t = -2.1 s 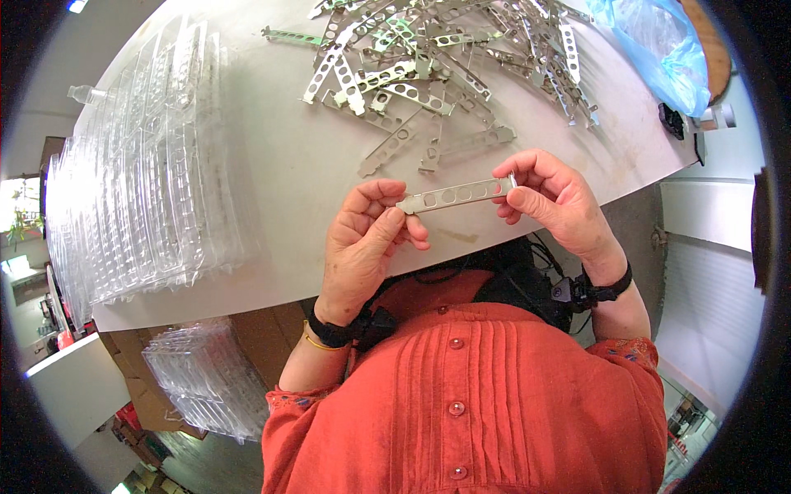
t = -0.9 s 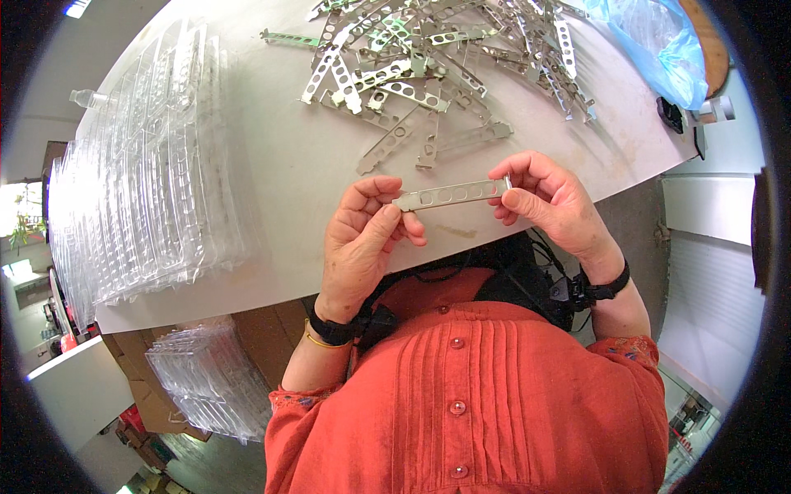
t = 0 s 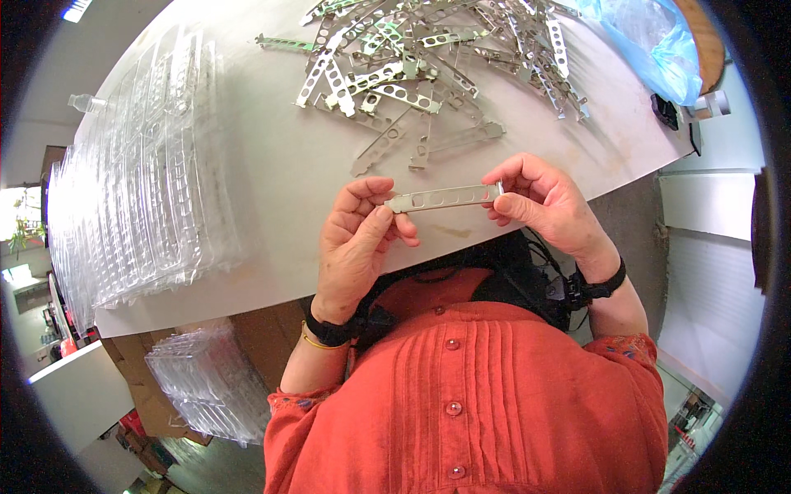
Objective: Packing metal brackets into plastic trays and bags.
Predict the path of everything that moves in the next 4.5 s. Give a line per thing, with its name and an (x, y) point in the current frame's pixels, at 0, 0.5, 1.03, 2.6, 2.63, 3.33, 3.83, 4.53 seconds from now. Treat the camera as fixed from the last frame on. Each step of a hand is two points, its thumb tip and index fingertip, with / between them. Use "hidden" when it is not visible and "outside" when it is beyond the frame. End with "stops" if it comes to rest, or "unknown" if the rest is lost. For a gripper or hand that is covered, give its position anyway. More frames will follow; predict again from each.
perforated metal bracket: (445, 198) (445, 198) (443, 198) (425, 224) (424, 225) (479, 254) (498, 186) (477, 188)
left hand: (385, 207)/(388, 181) (384, 207)/(388, 180) (383, 206)/(386, 178) (386, 203)/(390, 174) (387, 203)/(390, 174) (468, 215)/(458, 182) (467, 227)/(466, 207) (413, 200)/(425, 191)

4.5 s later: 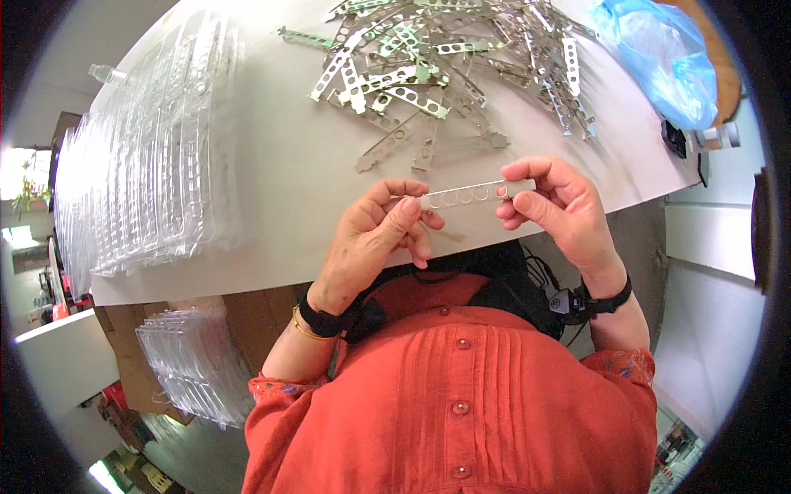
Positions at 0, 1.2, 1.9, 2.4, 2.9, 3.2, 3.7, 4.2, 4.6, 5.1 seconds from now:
perforated metal bracket: (475, 194) (466, 193) (464, 193) (462, 202) (458, 209) (452, 209) (444, 208) stops
left hand: (411, 201)/(425, 193) (402, 195)/(418, 178) (395, 197)/(414, 174) (395, 193)/(418, 197) (393, 204)/(414, 203) (406, 233)/(411, 214) (405, 231)/(407, 217) (402, 207)/(431, 180) (409, 172)/(398, 159) (418, 158)/(407, 154)
right hand: (521, 196)/(509, 171) (510, 199)/(509, 179) (506, 202)/(506, 180) (514, 176)/(508, 197) (512, 190)/(506, 199) (497, 210)/(491, 202) (507, 190)/(506, 174) (501, 177)/(492, 159) (497, 182)/(499, 163) (499, 167)/(497, 150)

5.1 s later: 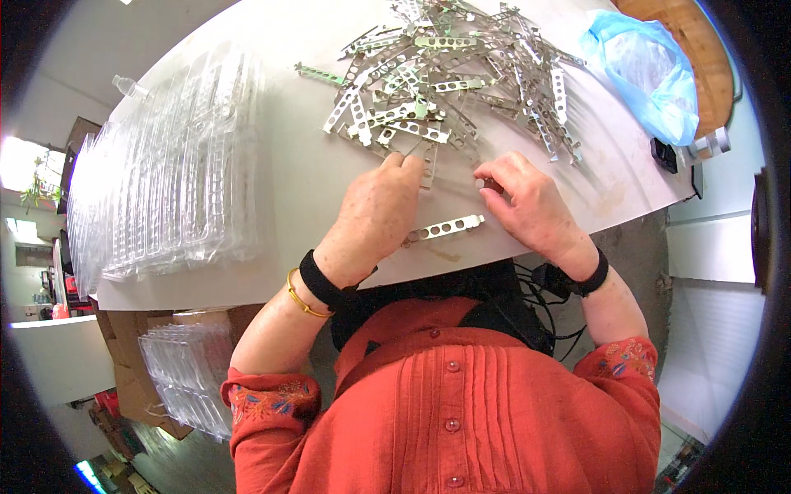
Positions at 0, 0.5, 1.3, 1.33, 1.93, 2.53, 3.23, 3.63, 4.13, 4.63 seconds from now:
perforated metal bracket: (457, 177) (456, 171) (448, 177) (445, 180) (437, 197) (429, 198) (426, 195) (437, 197) (441, 199) (436, 193)
left hand: (418, 186)/(408, 182) (422, 178)/(411, 169) (406, 184)/(401, 163) (409, 187)/(404, 166) (397, 219)/(397, 201) (392, 218)/(390, 202) (382, 208)/(388, 197) (390, 211)/(401, 197) stops
right hand: (491, 193)/(489, 178) (489, 189)/(484, 174) (503, 187)/(494, 180) (500, 190)/(490, 183) (481, 201)/(471, 179) (470, 203)/(463, 181) (478, 192)/(470, 192) (494, 181)/(485, 209) (499, 177)/(484, 210) (497, 172)/(486, 200)

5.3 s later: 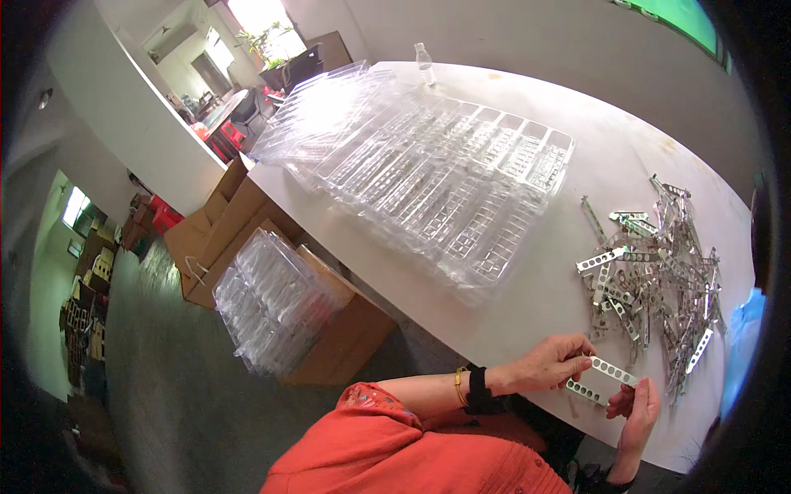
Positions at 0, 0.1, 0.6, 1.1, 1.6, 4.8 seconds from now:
left hand: (589, 360)/(591, 360) (590, 360)/(591, 362) (591, 368)/(594, 367) (581, 367)/(587, 360) (579, 370)/(585, 358) (516, 390)/(558, 354)
right hand: (649, 377)/(628, 389) (650, 378)/(628, 390) (649, 384)/(628, 396) (643, 383)/(625, 390) (628, 389)/(620, 397) unknown

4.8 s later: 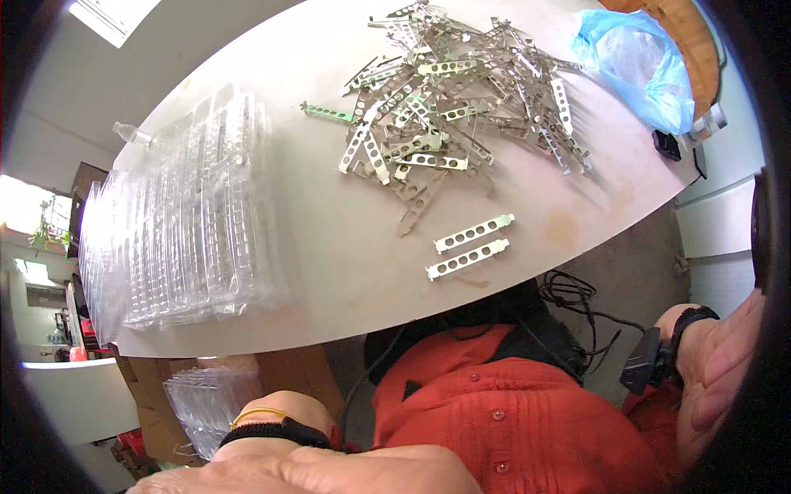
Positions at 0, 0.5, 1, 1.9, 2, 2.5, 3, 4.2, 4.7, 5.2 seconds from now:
perforated metal bracket: (468, 258) (468, 258) (468, 258) (468, 258) (468, 258) (468, 258) (468, 258) (529, 215) (544, 203) (542, 206)
perforated metal bracket: (475, 232) (475, 232) (475, 232) (475, 232) (475, 232) (475, 232) (475, 232) (475, 232) (509, 214) (554, 183)
left hand: (264, 428)/(227, 391) (228, 383)/(181, 348) (230, 382)/(176, 371) (271, 454)/(294, 394) (346, 319)/(344, 309) (403, 277)/(398, 269) (432, 287)/(426, 269) (528, 282)/(531, 268) (466, 241)/(456, 230) (500, 220)/(493, 220)

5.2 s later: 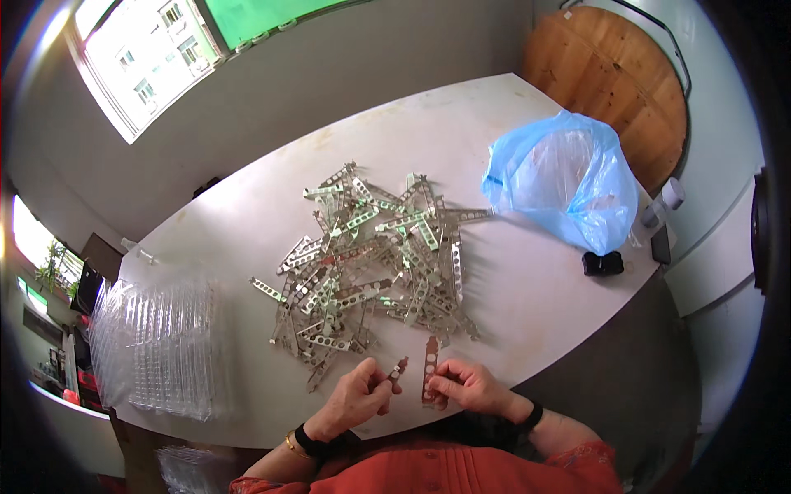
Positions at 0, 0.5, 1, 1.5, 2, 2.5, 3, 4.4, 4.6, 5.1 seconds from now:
perforated metal bracket: (430, 369) (439, 362) (447, 365) (433, 357) (400, 369) (394, 370) stops
perforated metal bracket: (391, 377) (399, 365) (396, 362) (379, 357) (381, 367) stops
left hand: (387, 383)/(382, 382) (400, 356)/(402, 366) (399, 366)/(401, 356) (380, 351)/(382, 353) (376, 355)/(384, 359) stops
right hand: (435, 382)/(432, 385) (440, 373)/(437, 375) (450, 367)/(448, 373) (434, 364)/(437, 365) (401, 379)/(405, 379) (394, 379)/(398, 379) stops

